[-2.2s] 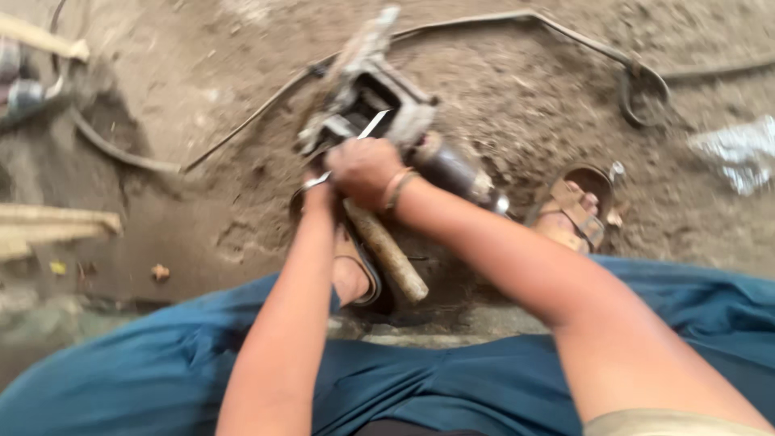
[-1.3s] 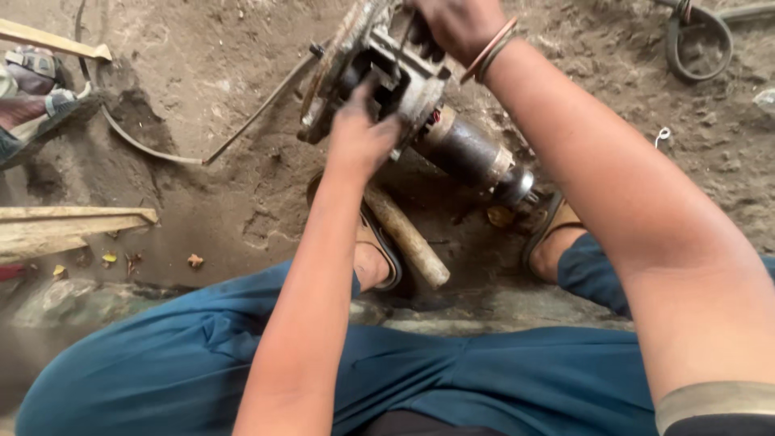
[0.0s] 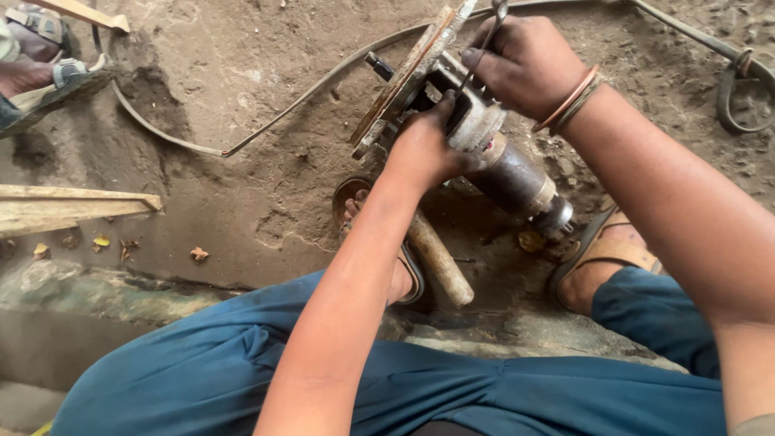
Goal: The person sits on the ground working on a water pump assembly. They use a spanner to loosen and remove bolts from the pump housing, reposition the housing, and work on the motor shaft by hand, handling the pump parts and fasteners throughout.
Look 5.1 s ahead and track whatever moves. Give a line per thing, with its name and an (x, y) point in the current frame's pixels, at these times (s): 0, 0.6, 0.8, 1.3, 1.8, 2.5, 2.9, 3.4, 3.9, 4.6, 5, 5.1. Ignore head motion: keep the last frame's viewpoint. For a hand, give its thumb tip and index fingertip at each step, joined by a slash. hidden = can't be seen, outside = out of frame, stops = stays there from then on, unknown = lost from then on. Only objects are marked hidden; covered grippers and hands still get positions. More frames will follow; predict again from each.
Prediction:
metal water pump assembly with rotor shaft: (466, 125) (467, 124) (471, 122) (473, 125) (469, 112) (467, 96) (468, 91) (465, 87) (466, 105) (470, 120) (488, 112) (488, 111)
steel ring spanner: (480, 55) (484, 83) (489, 78) (479, 69) (488, 80) (421, 145) (424, 141) (419, 126) (424, 138) (525, 32) stops
left hand: (480, 167)/(444, 91) (486, 153)/(452, 83) (488, 153)/(459, 85) (480, 140)/(479, 127) (489, 154)/(498, 133) (500, 152)/(504, 137) (499, 137)/(504, 112) (502, 137)/(511, 98) (499, 144)/(513, 108) (477, 164)/(439, 95) (495, 152)/(469, 87) (491, 154)/(466, 76)
right hand: (467, 57)/(470, 66) (472, 95)/(476, 87) (475, 92)/(475, 77) (469, 85)/(470, 72) (472, 93)/(471, 81) (429, 155)/(439, 157) (427, 145)/(437, 134) (407, 152)/(418, 153) (406, 159)/(412, 155) (496, 48)/(493, 53) (493, 48)/(497, 51) (496, 49)/(500, 51)

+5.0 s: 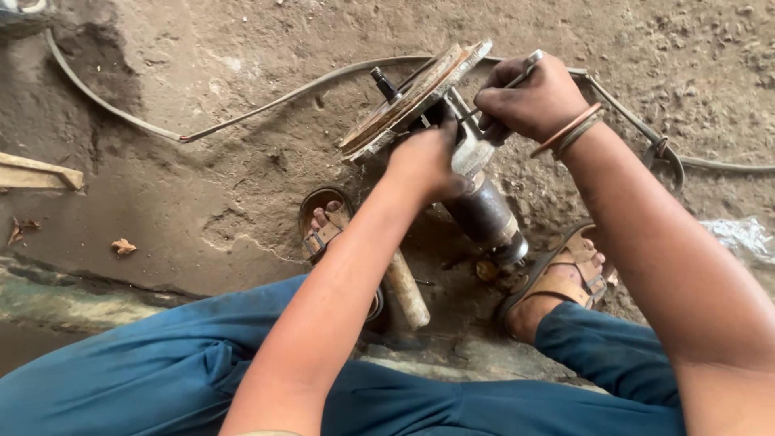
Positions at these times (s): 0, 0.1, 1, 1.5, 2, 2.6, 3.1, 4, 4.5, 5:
metal water pump assembly with rotor shaft: (460, 151) (461, 151) (454, 155) (456, 158) (456, 154) (451, 165) (453, 163) (441, 145) (444, 164) (444, 160)
steel ring spanner: (503, 90) (503, 91) (499, 107) (489, 112) (462, 129) (476, 154) (443, 165) (434, 161) (484, 133) (556, 142)
left hand: (462, 188)/(446, 126) (458, 189)/(445, 116) (453, 183)/(447, 118) (457, 184)/(450, 117) (467, 198)/(446, 152) (486, 204)/(497, 187) (500, 211)/(506, 180) (476, 194)/(484, 158) (475, 211)/(482, 192) (435, 134)/(412, 75)
right hand: (478, 98)/(480, 101) (481, 99)/(483, 102) (487, 96)/(488, 100) (474, 115)/(470, 119) (479, 127)/(463, 136) (488, 155)/(498, 171) (399, 238)/(409, 236) (375, 202)/(396, 205) (487, 119)/(495, 125) (467, 176)/(481, 143)

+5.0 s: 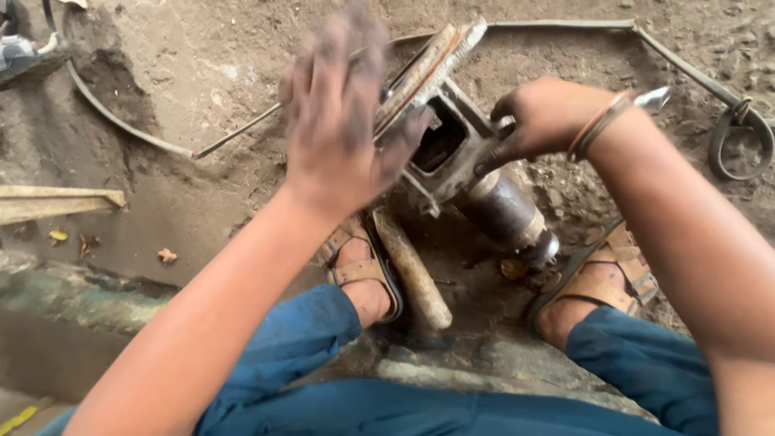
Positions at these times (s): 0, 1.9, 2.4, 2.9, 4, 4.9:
metal water pump assembly with rotor shaft: (451, 151) (460, 155) (465, 141) (453, 146) (503, 156) (466, 86)
steel ring spanner: (593, 111) hidden (715, 95) (609, 72) hidden hidden
thin metal bolt: (444, 282) hidden hidden hidden (389, 64) (329, 54)
left hand: (428, 132)/(395, 65) (449, 275)/(448, 275) (449, 285)/(444, 275) (383, 38)/(376, 36) (436, 70)/(422, 74) (364, 70)/(350, 76)
right hand: (484, 162)/(503, 119) (498, 146)/(493, 118) (502, 150)/(510, 115) (497, 166)/(523, 137) (565, 142)/(555, 124) (474, 16)/(471, 15)

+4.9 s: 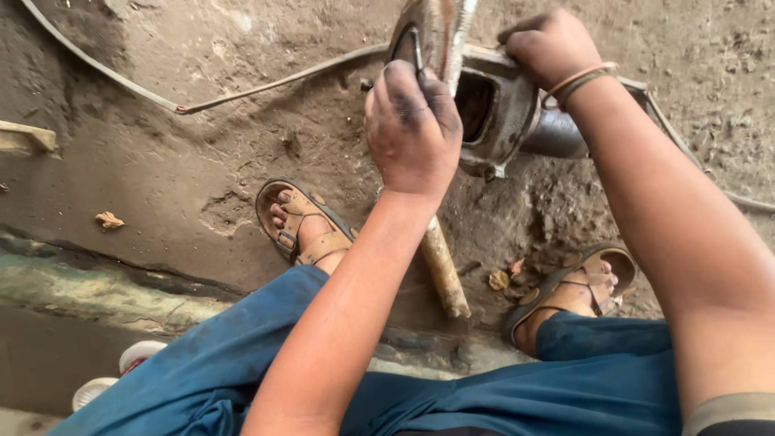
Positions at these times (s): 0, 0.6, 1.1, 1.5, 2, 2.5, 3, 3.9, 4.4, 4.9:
metal water pump assembly with rotor shaft: (503, 109) (497, 124) (489, 144) (485, 154) (495, 124) (486, 125) (500, 115) (485, 128) (489, 127) (492, 131)
thin metal bolt: (418, 55) (426, 58) (410, 118) (406, 154) (426, 37) (371, 86) (418, 61) (400, 95) (412, 108) (409, 110)
left hand: (430, 74)/(412, 76) (435, 78)/(419, 77) (420, 139)/(406, 134) (416, 167)/(404, 161) (434, 55)/(421, 60) (377, 94)/(366, 102) (420, 72)/(411, 85) (404, 109)/(391, 116) (415, 116)/(401, 121) (414, 122)/(401, 125)
right hand: (512, 42)/(505, 38) (519, 64)/(507, 64) (520, 98)/(510, 84) (519, 111)/(510, 90) (547, 41)/(544, 58) (540, 165)/(550, 115) (508, 184)/(538, 113) (503, 188)/(522, 132) (522, 187)/(513, 119) (521, 185)/(514, 126)

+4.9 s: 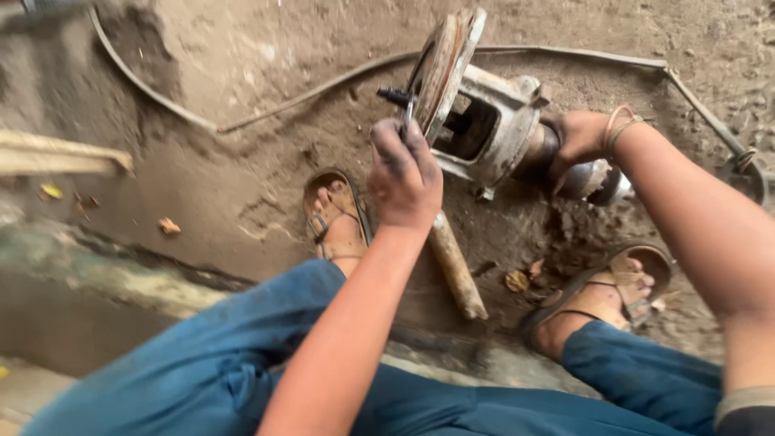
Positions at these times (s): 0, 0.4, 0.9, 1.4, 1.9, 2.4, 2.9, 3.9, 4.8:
steel ring spanner: (639, 185) (639, 185) (639, 185) (647, 187) (721, 128) (689, 120) (477, 186) (467, 212) (506, 207)
thin metal bolt: (408, 115) (399, 114) (400, 115) (394, 108) (400, 106) (416, 99) (424, 95) (483, 84) (477, 87)
left hand: (412, 126)/(402, 129) (400, 130)/(393, 136) (400, 132)/(393, 138) (393, 122)/(384, 133) (400, 115)/(393, 124) (415, 107)/(410, 114) (424, 103)/(419, 112) (473, 79)/(461, 79) (468, 87)/(449, 75)
right hand: (543, 185)/(536, 126) (533, 184)/(550, 134) (520, 190)/(547, 118) (639, 198)/(647, 186) (704, 144)/(698, 109) (666, 99)/(648, 105) (495, 167)/(486, 160) (435, 198)/(447, 169) (457, 180)/(460, 166)

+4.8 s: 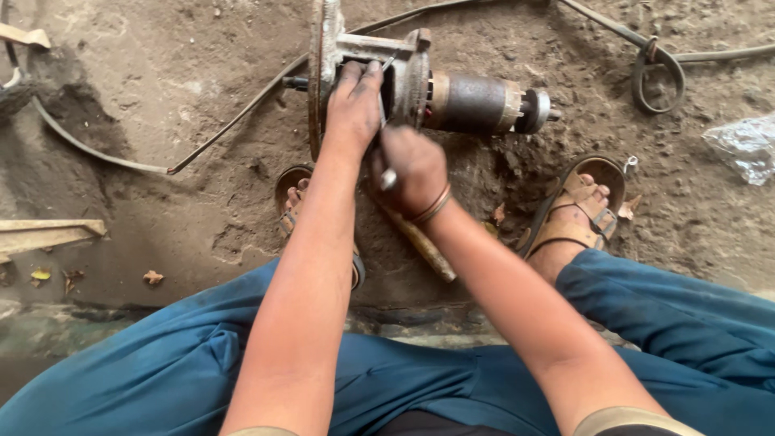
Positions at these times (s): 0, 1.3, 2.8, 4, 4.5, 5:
steel ring spanner: (384, 136) (490, 54) (443, 51) (374, 123) (363, 116) (368, 108)
left hand: (376, 64)/(361, 62) (386, 93)/(380, 103) (401, 114)/(375, 65) (369, 90)/(388, 111) (368, 105)/(375, 84) (399, 110)/(410, 108)
right hand: (383, 148)/(380, 133) outside (426, 41)/(421, 27) (370, 112)/(373, 88) (349, 109)/(364, 114) (366, 103)/(381, 97)

